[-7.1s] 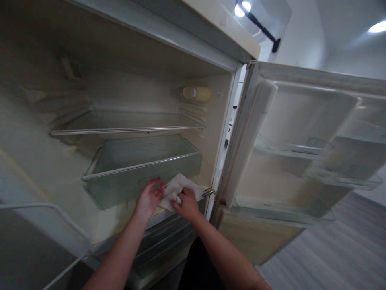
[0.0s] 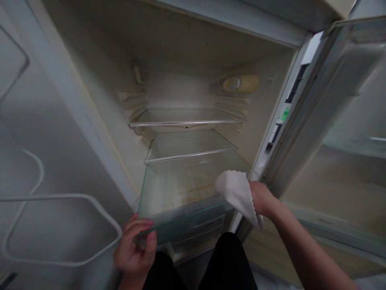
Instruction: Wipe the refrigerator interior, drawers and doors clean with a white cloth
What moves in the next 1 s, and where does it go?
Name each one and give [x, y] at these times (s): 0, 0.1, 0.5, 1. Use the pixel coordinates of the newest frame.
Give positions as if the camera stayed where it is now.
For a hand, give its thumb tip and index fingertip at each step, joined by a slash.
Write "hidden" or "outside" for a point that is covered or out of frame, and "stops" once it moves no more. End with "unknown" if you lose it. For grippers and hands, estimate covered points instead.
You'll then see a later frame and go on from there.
white cloth: hidden [234, 197] [228, 207] hidden

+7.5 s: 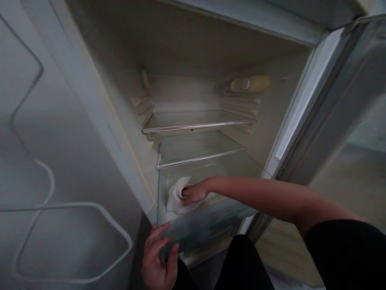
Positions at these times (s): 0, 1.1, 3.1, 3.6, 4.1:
white cloth: [182, 197] hidden [233, 182] [233, 182] [226, 186]

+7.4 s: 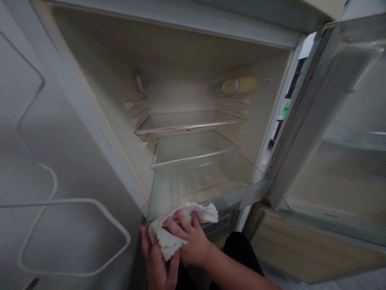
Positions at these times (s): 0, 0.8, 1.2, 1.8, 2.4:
white cloth: [180, 226] [233, 184] [219, 170] [175, 198] [229, 186]
clear greenish fridge drawer: [204, 188] [200, 171] [196, 159] stops
left hand: [173, 248]/[155, 236] [189, 215]/[172, 198] [190, 188]/[171, 175] [184, 217]/[175, 201] [187, 230]/[185, 219]
right hand: [169, 249]/[163, 231] [228, 195]/[227, 187] [215, 174]/[214, 172] [168, 219]/[168, 211] [227, 187]/[226, 180]

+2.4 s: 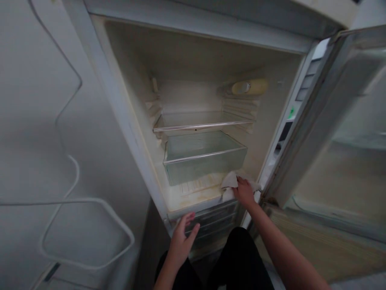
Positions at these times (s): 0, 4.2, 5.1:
white cloth: [236, 184] hidden [361, 131]
left hand: [197, 224]/[194, 214] [316, 217]/[306, 218] [314, 220]/[306, 219]

